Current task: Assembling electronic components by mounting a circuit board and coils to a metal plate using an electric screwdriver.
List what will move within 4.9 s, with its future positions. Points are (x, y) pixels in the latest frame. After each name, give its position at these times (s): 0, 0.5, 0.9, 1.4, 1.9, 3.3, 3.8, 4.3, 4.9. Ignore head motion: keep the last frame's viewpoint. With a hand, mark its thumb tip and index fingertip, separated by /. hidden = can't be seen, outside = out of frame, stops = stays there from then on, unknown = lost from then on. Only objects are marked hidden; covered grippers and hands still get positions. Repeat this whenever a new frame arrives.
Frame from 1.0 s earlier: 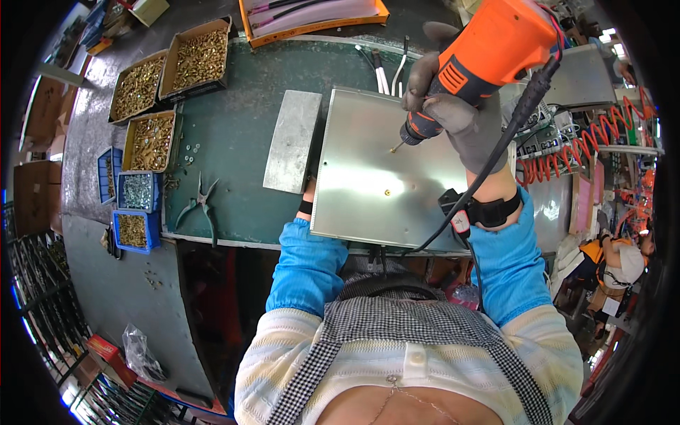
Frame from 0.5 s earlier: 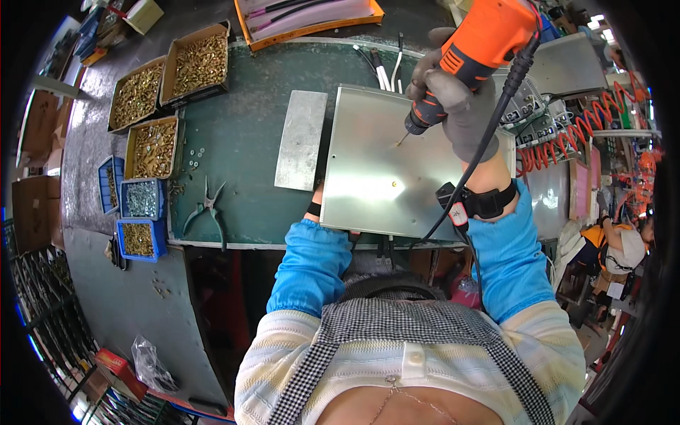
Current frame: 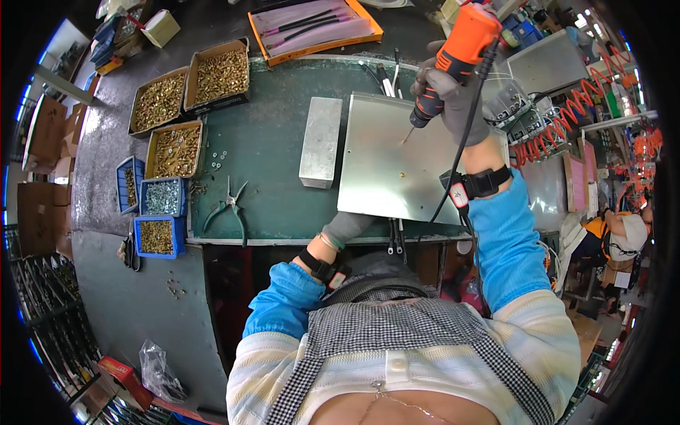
orange electric screwdriver: (455, 62) (548, 128) (533, 172) (495, 170) (505, 194) (540, 221) (514, 218) (534, 219) (534, 219)
metal plate with copper coil: hidden (402, 154) (409, 155) (409, 157) (407, 158) (422, 132) (320, 9) (355, 113) (371, 136)
right hand: (429, 75)/(430, 49) (499, 116)/(487, 71) (464, 141)/(476, 101) (418, 167)/(399, 114) (424, 189)/(408, 164) (537, 231)/(538, 200) (514, 209)/(511, 188) (489, 214)/(486, 195) (484, 211)/(480, 193)

